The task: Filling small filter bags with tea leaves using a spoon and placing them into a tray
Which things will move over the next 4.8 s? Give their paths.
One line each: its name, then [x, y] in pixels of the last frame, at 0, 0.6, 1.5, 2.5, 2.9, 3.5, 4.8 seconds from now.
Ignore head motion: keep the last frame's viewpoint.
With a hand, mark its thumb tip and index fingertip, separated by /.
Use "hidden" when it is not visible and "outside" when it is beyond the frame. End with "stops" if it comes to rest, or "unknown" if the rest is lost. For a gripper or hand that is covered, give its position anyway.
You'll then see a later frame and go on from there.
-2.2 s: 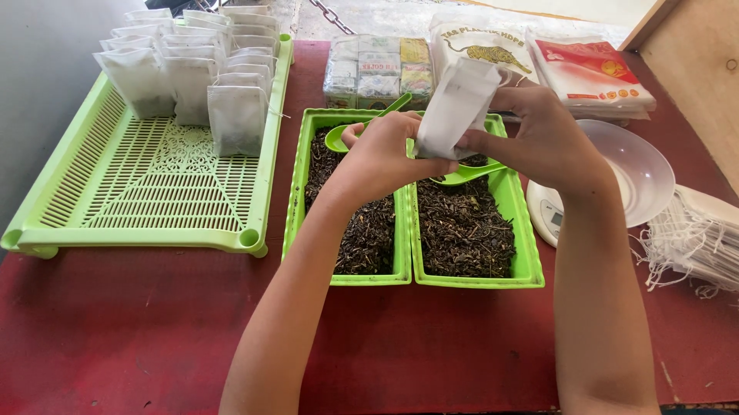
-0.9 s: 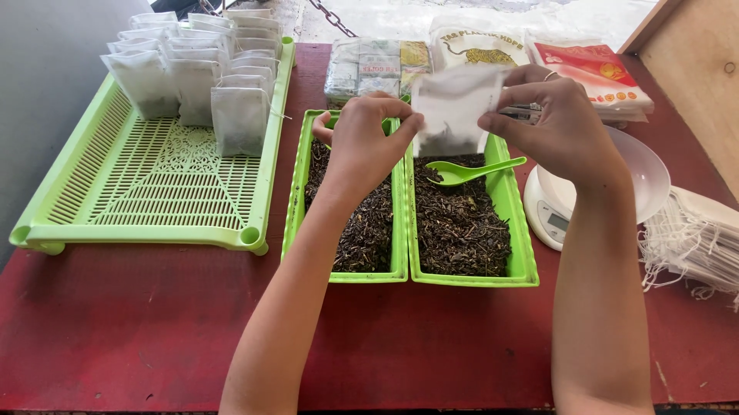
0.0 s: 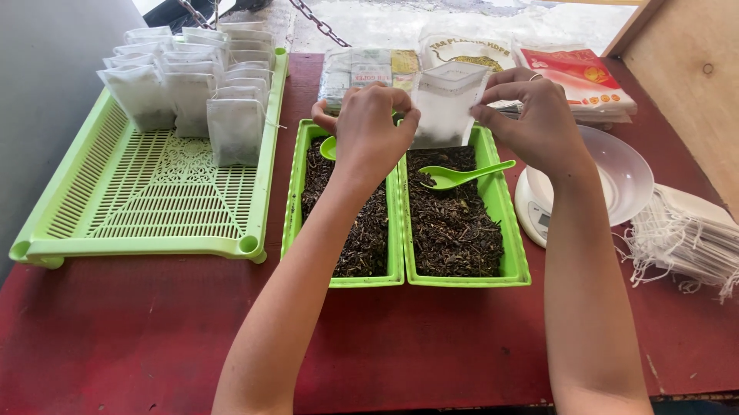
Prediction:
white filter bag filled with tea: [446, 107] [516, 96] [619, 105] [603, 126] [597, 126] [595, 126] [612, 107]
left hand: [416, 112]/[416, 120] [485, 94]/[485, 99] [575, 99]/[578, 108] [564, 120]/[565, 121] [571, 122]/[558, 107] [576, 114]/[556, 101] [583, 96]/[577, 106]
right hand: [470, 113]/[474, 106] [542, 107]/[549, 100] [644, 115]/[646, 113] [624, 139]/[624, 135] [635, 137]/[633, 126] [636, 135]/[636, 127] [637, 112]/[640, 110]

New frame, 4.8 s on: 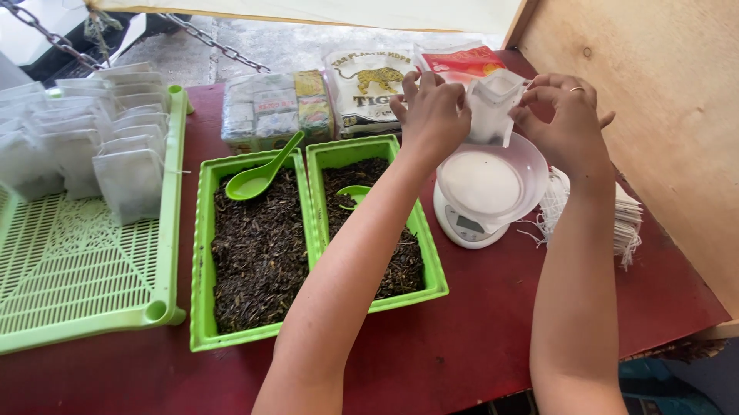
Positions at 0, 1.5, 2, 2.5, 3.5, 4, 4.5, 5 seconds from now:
white filter bag filled with tea: [491, 111] [108, 124] [52, 166] [44, 175] [51, 176] stops
left hand: [464, 104]/[463, 113] [32, 135]/[45, 133] outside outside outside [91, 132]/[102, 136] [239, 132]/[242, 143] [310, 141]/[311, 150]
right hand: [511, 113]/[516, 111] [101, 127]/[106, 126] [33, 169]/[39, 166] [33, 171]/[36, 167] [43, 162]/[51, 153] [142, 125]/[148, 123] [297, 126]/[297, 125] [358, 144]/[355, 143]

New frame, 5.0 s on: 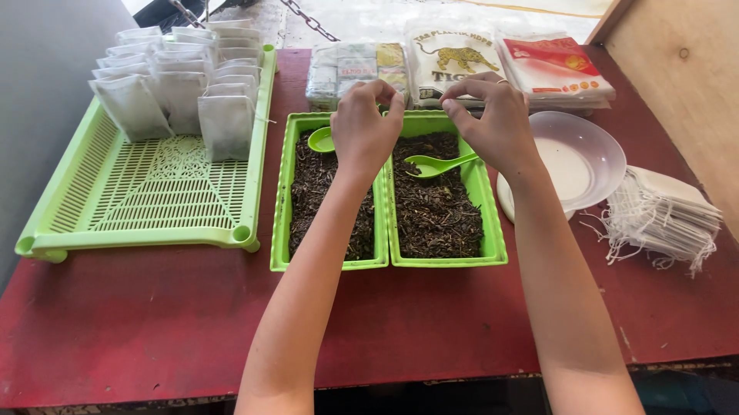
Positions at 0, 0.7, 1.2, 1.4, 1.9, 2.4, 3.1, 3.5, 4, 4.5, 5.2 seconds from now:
empty white filter bag: [666, 190] [666, 190] [666, 190] [666, 190] [666, 190] [660, 186] [688, 148] [633, 113] [501, 98] [400, 122] [362, 141]
left hand: [400, 95]/[398, 104] [501, 96]/[496, 97] [583, 100]/[577, 94] [617, 112]/[630, 91] [640, 167]/[640, 154] [632, 172]/[633, 169] [665, 131]/[663, 138] [607, 108]/[608, 106] [487, 86]/[480, 91] [390, 105]/[388, 110] [375, 115]/[373, 115]
right hand: [445, 103]/[441, 102] [562, 97]/[562, 94] [645, 120]/[641, 120] [654, 148]/[649, 148] [651, 184]/[648, 176] [644, 173]/[649, 174] [683, 126]/[674, 129] [634, 96]/[636, 97] [503, 71]/[507, 73] [407, 96]/[410, 97] [375, 126]/[383, 107]

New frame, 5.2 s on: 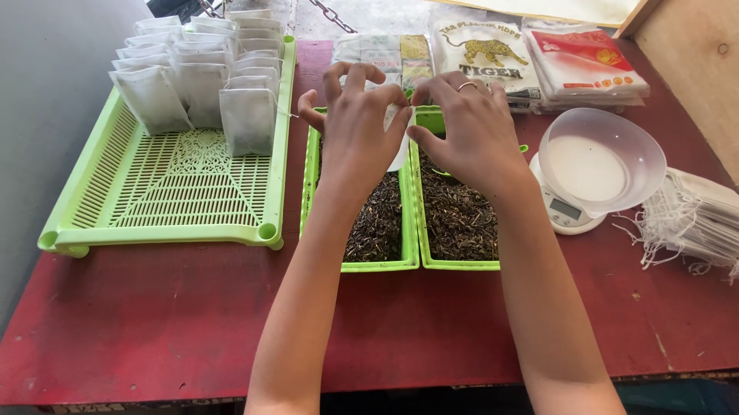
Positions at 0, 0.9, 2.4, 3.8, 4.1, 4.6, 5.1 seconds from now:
empty white filter bag: [397, 141] [402, 161] [419, 154] [420, 129] [417, 142] [419, 132] [432, 141]
left hand: [408, 112]/[406, 113] [391, 143]/[389, 148] [417, 141]/[392, 119] [407, 118]/[410, 121] [422, 128]/[420, 122] [398, 120]/[393, 130] [433, 129]/[422, 127]
right hand: [408, 124]/[416, 104] [408, 138]/[409, 138] [423, 132]/[433, 136] [447, 109]/[430, 108] [424, 137]/[413, 115] [432, 122]/[437, 120] [434, 124]/[432, 120]

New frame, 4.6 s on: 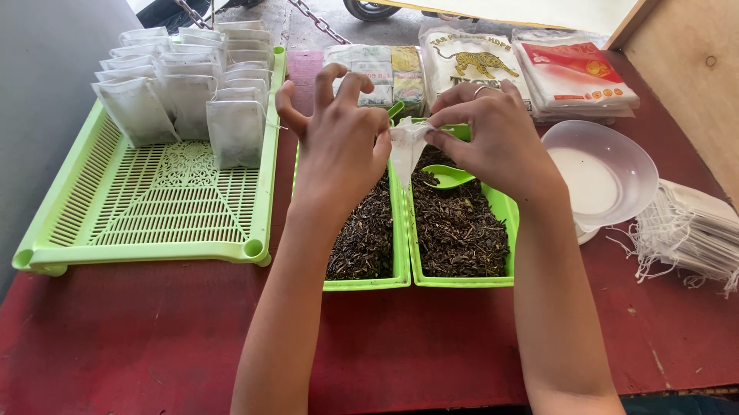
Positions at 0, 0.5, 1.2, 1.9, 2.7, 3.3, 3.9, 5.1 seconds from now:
empty white filter bag: [406, 150] [418, 160] [408, 152] [407, 151] [415, 144] [423, 127] [404, 133] [423, 145]
left hand: [387, 135]/[382, 145] [423, 144]/[411, 142] [403, 143]/[398, 142] [420, 141]/[408, 140] [411, 139]/[401, 132] [403, 126]/[393, 124] [385, 116]/[386, 117] [415, 142]/[403, 143]
right hand: [422, 136]/[427, 133] [424, 139]/[421, 134] [422, 142]/[417, 136] [425, 137]/[421, 133] [426, 122]/[430, 115] [437, 117]/[438, 108] [430, 130]/[432, 91] [435, 106]/[439, 103]

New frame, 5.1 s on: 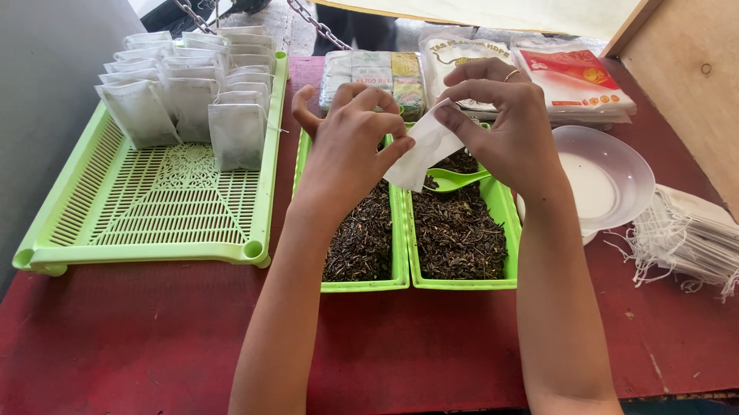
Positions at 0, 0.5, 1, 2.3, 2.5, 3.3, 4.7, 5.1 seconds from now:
empty white filter bag: [423, 148] [408, 142] [410, 148] [411, 150] [412, 151] [385, 145] [389, 150] [389, 166]
green plastic spoon: [462, 179] [462, 179] [462, 179] [462, 179] [462, 179] [463, 180] [463, 143] [451, 157]
left hand: [414, 145]/[403, 146] [407, 126]/[401, 129] [439, 160]/[418, 114] [403, 176]/[408, 156] [422, 184]/[411, 146] [363, 166]/[362, 150] [361, 168]/[368, 168] [357, 171]/[365, 172]
right hand: [435, 110]/[438, 106] [429, 135]/[428, 95] [436, 132]/[432, 124] [438, 143]/[434, 138] [437, 144]/[433, 139] [497, 177]/[488, 169] [482, 132]/[485, 129] [476, 152]/[470, 141]

